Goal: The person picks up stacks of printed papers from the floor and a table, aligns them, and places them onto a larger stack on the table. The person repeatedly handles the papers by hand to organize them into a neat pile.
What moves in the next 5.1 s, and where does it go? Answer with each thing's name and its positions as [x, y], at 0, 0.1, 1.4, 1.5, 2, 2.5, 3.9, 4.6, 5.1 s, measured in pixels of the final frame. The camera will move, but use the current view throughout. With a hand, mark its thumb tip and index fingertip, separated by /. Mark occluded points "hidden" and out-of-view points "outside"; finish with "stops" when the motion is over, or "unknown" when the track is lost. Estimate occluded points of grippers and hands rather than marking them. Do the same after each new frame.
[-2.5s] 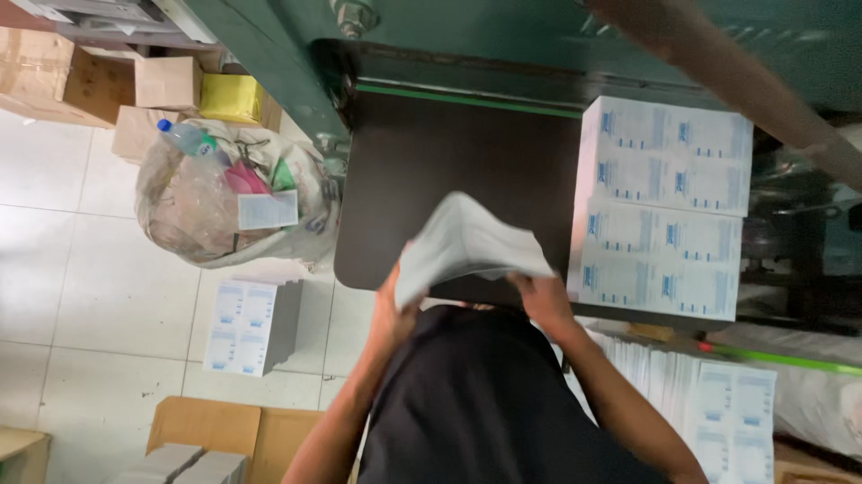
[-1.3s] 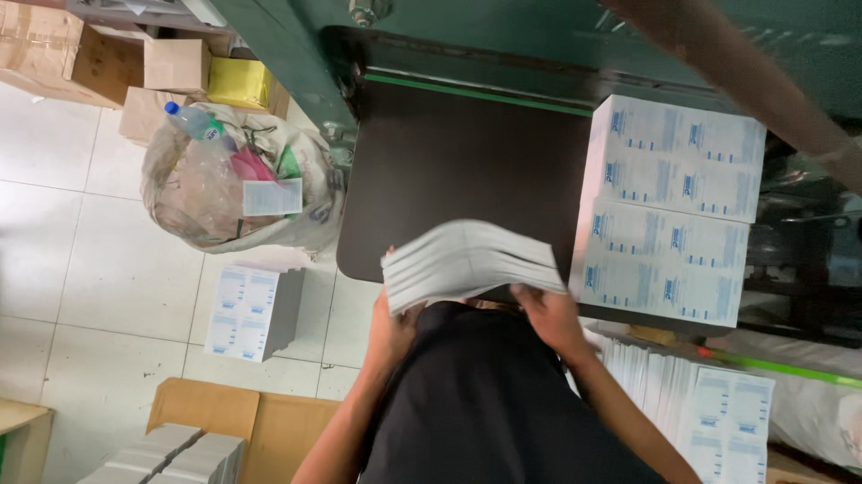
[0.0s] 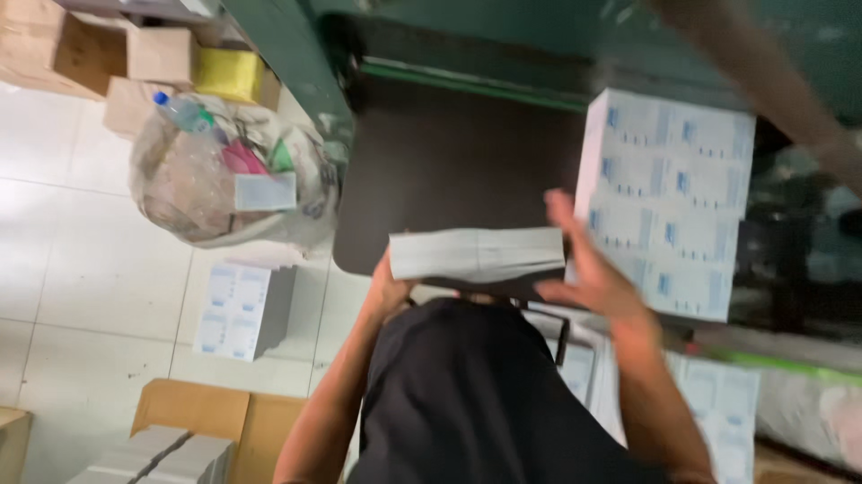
thin stack of blue-printed sheets: [477, 254] [477, 250] [448, 253] [445, 243] [464, 223] [463, 208] [462, 205] [613, 287] [679, 270]
left hand: [425, 281]/[406, 240] [426, 283]/[405, 244] [390, 246]/[390, 245] [399, 244]/[398, 239] [394, 246]/[375, 204] [392, 237]/[366, 192] [394, 230]/[385, 203] [535, 282]/[524, 271] [615, 261]/[589, 268]
right hand: [537, 306]/[562, 206] [531, 338]/[573, 189] [490, 257]/[513, 253] [492, 241]/[522, 235] [521, 249]/[544, 226] [521, 236]/[552, 196] [525, 229]/[545, 212] [695, 320]/[701, 309] [749, 280]/[753, 283]

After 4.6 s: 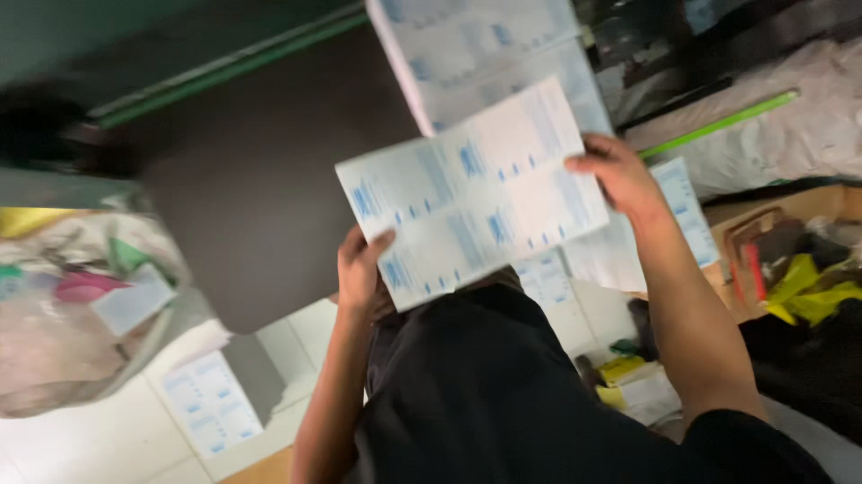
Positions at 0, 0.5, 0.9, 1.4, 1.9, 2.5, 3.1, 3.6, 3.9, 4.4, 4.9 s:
thin stack of blue-printed sheets: [471, 192] [531, 125] [526, 119] [530, 121] [536, 123] [534, 119] [537, 112] [537, 112] [537, 112] [537, 112] [530, 142]
left hand: [396, 240]/[387, 229] [467, 158]/[449, 181] [464, 158]/[441, 149] [473, 159]/[467, 159] [485, 155]/[475, 157] [484, 150]/[467, 157] [459, 159]/[421, 169] [511, 118]/[473, 84] [518, 117]/[474, 84] [521, 108]/[475, 75] [493, 195]/[437, 157]
right hand: [562, 173]/[565, 156] [602, 88]/[607, 88] [602, 82]/[604, 88] [598, 83]/[607, 78] [602, 87]/[599, 85] [622, 77]/[595, 94] [487, 123]/[498, 69] [538, 94]/[551, 36] [552, 92]/[563, 38] [524, 101]/[494, 57] [592, 142]/[587, 121]

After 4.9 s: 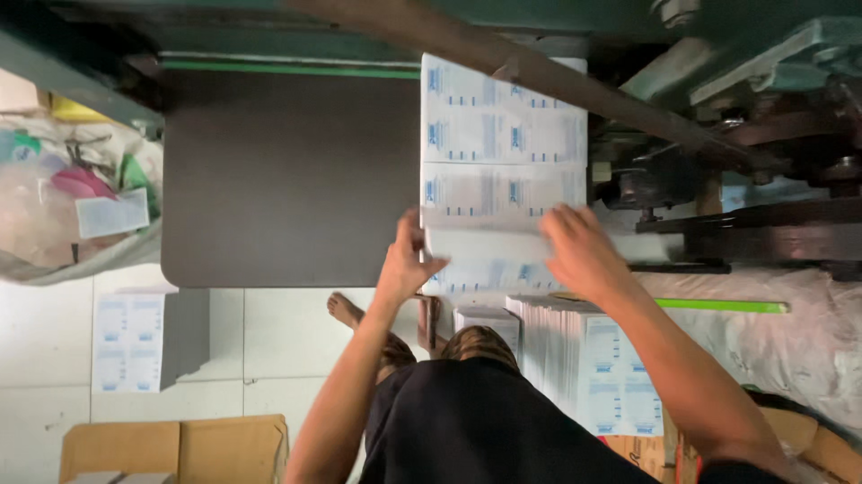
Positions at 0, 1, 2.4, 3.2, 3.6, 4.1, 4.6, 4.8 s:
thin stack of blue-printed sheets: [501, 242] [261, 195] [280, 187] stops
thick stack of blue-printed sheets: hidden [507, 221] [467, 264] [481, 259] [480, 247] [477, 245] [482, 226] [477, 241]
left hand: [449, 272]/[417, 218] [227, 286]/[234, 280] [386, 297]/[380, 287] [426, 293]/[401, 263] [406, 299]/[372, 248] [399, 285]/[370, 226] [401, 283]/[381, 237] [404, 288]/[377, 244]
right hand: [555, 268]/[554, 248] [476, 195]/[505, 158] [530, 296]/[537, 290] [520, 275]/[529, 248] [534, 269]/[555, 247] [539, 271]/[552, 248] [540, 267]/[562, 237] [540, 274]/[551, 252]

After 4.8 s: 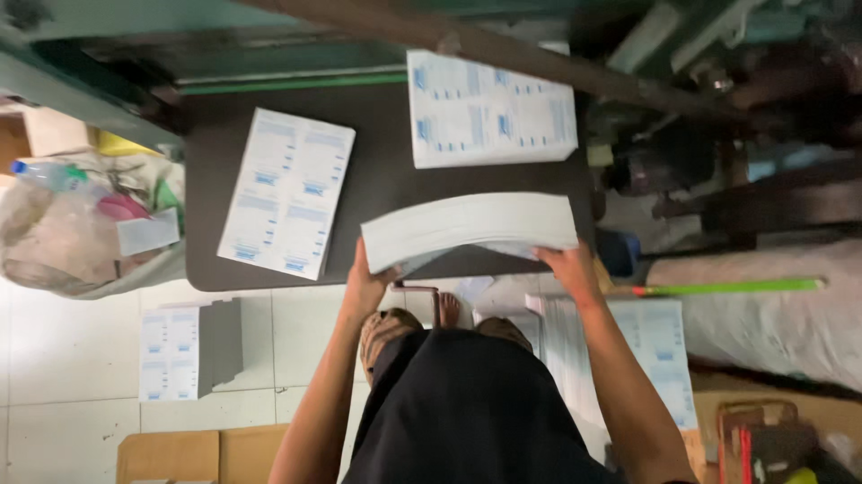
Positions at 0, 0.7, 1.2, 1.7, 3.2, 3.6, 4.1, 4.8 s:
thick stack of blue-printed sheets: [469, 226] [468, 217] [475, 220] [476, 216] [156, 373] [169, 360] [176, 363] [176, 355]
left hand: [400, 276]/[372, 236] [411, 266]/[366, 224] [411, 271]/[371, 229] [395, 262]/[366, 208] [157, 421]/[162, 420] [153, 404]/[160, 404] stops
right hand: [535, 254]/[547, 233] [525, 250]/[546, 216] [534, 243]/[554, 212] [528, 237]/[537, 228] [151, 336]/[151, 330] [160, 318]/[160, 316] unknown

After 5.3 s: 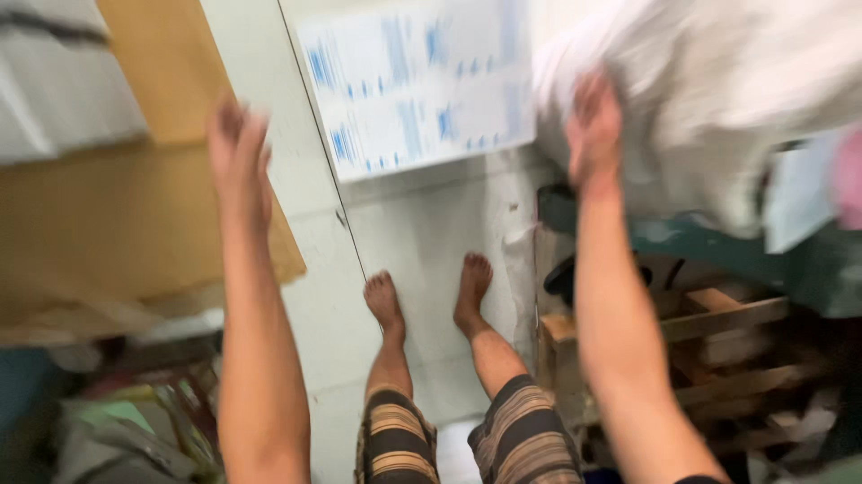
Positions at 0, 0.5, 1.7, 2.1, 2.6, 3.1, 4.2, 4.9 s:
left hand: [269, 120]/[228, 110] [473, 474]/[453, 439] outside outside outside outside outside outside
right hand: [598, 96]/[586, 102] outside/[600, 464] outside outside outside outside outside outside

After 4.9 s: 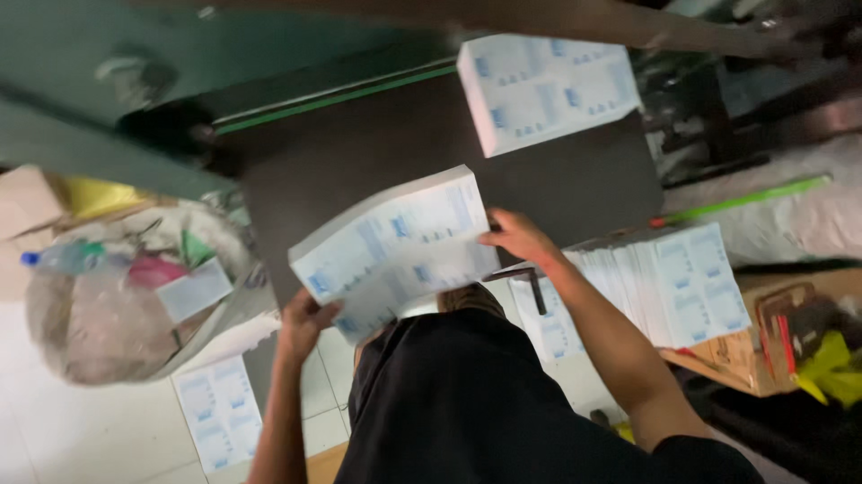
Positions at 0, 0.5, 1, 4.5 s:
thin stack of blue-printed sheets: [396, 253] [565, 202] [565, 182] [575, 172]
left hand: [345, 310]/[336, 295] [517, 219]/[505, 220] [519, 201]/[507, 207] [449, 422]/[440, 417]
right hand: [474, 249]/[479, 229] [616, 186]/[632, 182] [672, 194]/[693, 211] [588, 404]/[586, 386]

